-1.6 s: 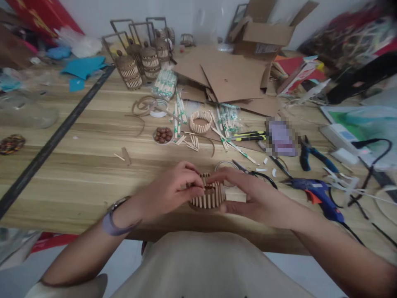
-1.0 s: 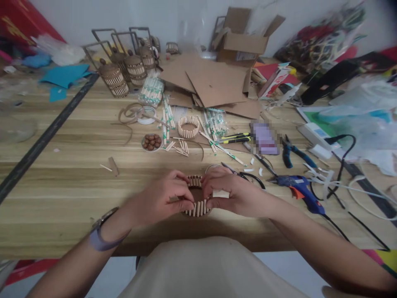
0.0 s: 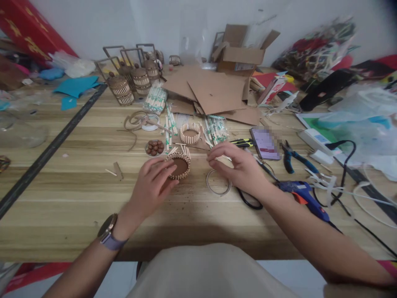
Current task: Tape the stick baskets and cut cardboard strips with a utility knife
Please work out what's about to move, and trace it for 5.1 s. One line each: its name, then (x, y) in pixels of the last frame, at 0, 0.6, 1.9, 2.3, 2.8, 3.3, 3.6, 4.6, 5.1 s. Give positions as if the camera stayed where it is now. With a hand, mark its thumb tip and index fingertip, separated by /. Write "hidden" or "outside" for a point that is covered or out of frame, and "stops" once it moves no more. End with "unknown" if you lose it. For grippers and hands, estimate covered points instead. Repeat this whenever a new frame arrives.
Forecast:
thin tape roll: (218, 181) (218, 181) (218, 181) (212, 192) (219, 206) (229, 229) (212, 216) (208, 210) (208, 210)
narrow cardboard strip: (198, 150) (220, 201) (205, 201) (197, 201) (200, 202) (198, 204) (192, 199) (185, 198) (185, 198)
left hand: (178, 180)/(182, 167) (219, 219)/(217, 237) (188, 201)/(192, 209) (192, 203)/(193, 204) (192, 203)/(193, 204) (190, 219)/(191, 214) (187, 216)/(189, 208) (186, 220)/(188, 209) (184, 222)/(189, 209)
right hand: (210, 160)/(210, 163) (222, 177)/(227, 180) (218, 194)/(217, 196) (205, 203)/(204, 205) (212, 194)/(206, 197) (212, 210)/(216, 217) (199, 202)/(202, 206) (193, 197)/(194, 202) (194, 197)/(196, 204)

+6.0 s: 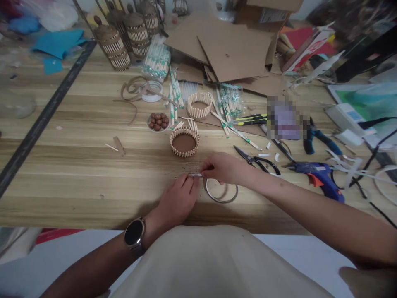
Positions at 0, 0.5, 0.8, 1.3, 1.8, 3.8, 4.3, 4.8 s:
thin tape roll: (221, 188) (224, 189) (223, 189) (226, 189) hidden (229, 177) stops
black scissors: (257, 162) (257, 162) (257, 162) (257, 162) (257, 162) (300, 186) (263, 202) (269, 199)
narrow cardboard strip: (195, 175) (198, 176) (198, 175) (199, 178) (208, 179) (227, 161) (224, 164) (239, 162)
left hand: (192, 187)/(197, 178) (193, 185)/(197, 177) (194, 186)/(199, 177) (192, 177)/(194, 176) (204, 181)/(210, 185) (222, 167)/(220, 166) (227, 171)/(213, 165) (244, 168)/(230, 159)
right hand: (205, 173)/(207, 182) (209, 175)/(213, 182) (209, 174)/(210, 178) (210, 175)/(211, 178) (212, 180)/(213, 182) (285, 190)/(264, 168) (257, 208)/(235, 198) (248, 200)/(242, 193)

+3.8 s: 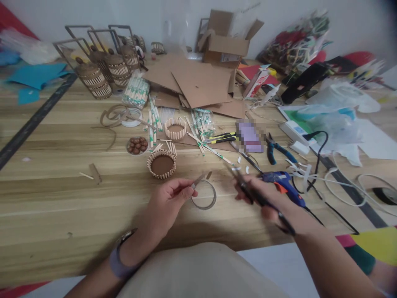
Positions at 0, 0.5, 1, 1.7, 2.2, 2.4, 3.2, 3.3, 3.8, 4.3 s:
black scissors: (257, 197) (228, 218) (235, 213) (229, 180) (211, 170) stops
narrow cardboard strip: (198, 180) (195, 183) (207, 181) (207, 180) (209, 185) (211, 184) (201, 182) (201, 183) (189, 181) (192, 186)
left hand: (193, 187)/(194, 185) (197, 190)/(187, 185) (210, 186)/(200, 178) (209, 182)/(199, 178) (206, 186)/(199, 180) (201, 187)/(198, 181) (188, 184)/(190, 191) (185, 184)/(189, 191) (177, 182)/(185, 185) (189, 189)/(190, 191)
right hand: (245, 203)/(232, 182) (220, 226)/(209, 216) (218, 217)/(216, 210) (221, 179)/(218, 177) (213, 174)/(217, 187) (217, 171)/(221, 184) (214, 172)/(217, 187) (216, 172)/(216, 186) (194, 181)/(198, 192) (195, 185)/(197, 197)

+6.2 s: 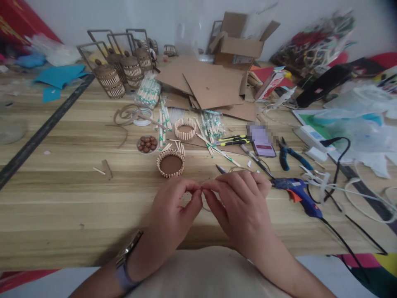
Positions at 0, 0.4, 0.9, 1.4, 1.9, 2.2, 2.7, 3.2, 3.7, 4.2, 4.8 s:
narrow cardboard strip: (202, 189) (204, 191) (203, 191) (203, 191) (198, 185) (187, 187) (192, 189) (188, 196) (173, 181) stops
white tape backing strip: hidden hidden hidden (207, 195) (210, 191) (223, 185) (257, 163) hidden hidden hidden hidden
left hand: (194, 188)/(200, 194) (198, 193)/(204, 197) (197, 192)/(202, 199) (192, 192)/(196, 197) (193, 185)/(191, 187) (185, 182)/(184, 185) (188, 186)/(186, 189) (182, 194)/(179, 202) (162, 180)/(166, 169) (167, 176)/(171, 175) (168, 175)/(171, 176)
right hand: (208, 185)/(206, 191) (211, 189)/(207, 195) (210, 190)/(205, 196) (218, 186)/(214, 193) (211, 190)/(214, 184) (238, 182)/(236, 181) (260, 170)/(254, 170) (201, 189)/(198, 193) (180, 182)/(178, 183) (179, 180)/(176, 181) (178, 178)/(175, 179)

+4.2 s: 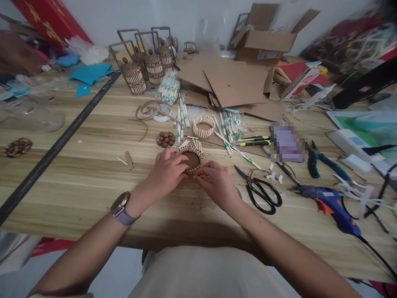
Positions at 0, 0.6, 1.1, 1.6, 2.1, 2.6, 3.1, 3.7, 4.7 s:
narrow cardboard strip: (191, 175) (191, 175) (191, 174) (194, 173) (200, 173) (198, 170) (201, 167) (197, 171) (195, 174)
left hand: (184, 172)/(188, 171) (185, 171)/(188, 172) (187, 170)/(189, 173) (188, 170)/(189, 174) (188, 169)/(188, 173) (188, 169)/(187, 173) (188, 169)/(187, 172) (194, 171)/(193, 169) (189, 170)/(191, 171)
right hand: (196, 177)/(193, 177) (195, 175)/(192, 175) (196, 174)/(192, 175) (199, 178)/(195, 172) (207, 173)/(206, 175) (205, 168)/(203, 170) (207, 163)/(208, 163) (195, 168)/(195, 167) (199, 170)/(198, 172)

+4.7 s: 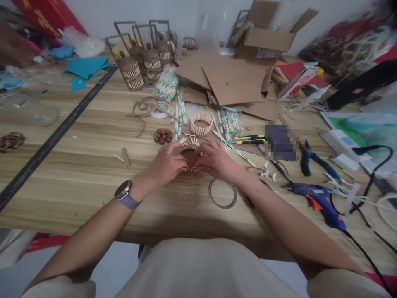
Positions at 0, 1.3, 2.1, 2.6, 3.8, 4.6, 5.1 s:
stick basket with cardboard base: (190, 158) (193, 160) (170, 156) (165, 155) (162, 145) stops
stick basket with cardboard band: (201, 124) (201, 124) (201, 124) (201, 124) (202, 125) (223, 154) (223, 169)
thin tape roll: (222, 193) (222, 193) (220, 178) (216, 172) (219, 180) (236, 181) (236, 181)
narrow cardboard strip: (191, 171) (194, 174) (174, 170) (170, 168) hidden hidden hidden
left hand: (186, 167)/(187, 168) (190, 169)/(188, 170) (169, 168)/(168, 170) (164, 165)/(163, 167) (199, 133)/(201, 131) (209, 170)/(209, 172) (222, 188)/(225, 179)
right hand: (196, 167)/(195, 169) (212, 166)/(207, 156) (227, 169)/(228, 172) (225, 163)/(225, 166) (226, 170)/(226, 173) (219, 184)/(237, 136) (224, 193)/(239, 166)

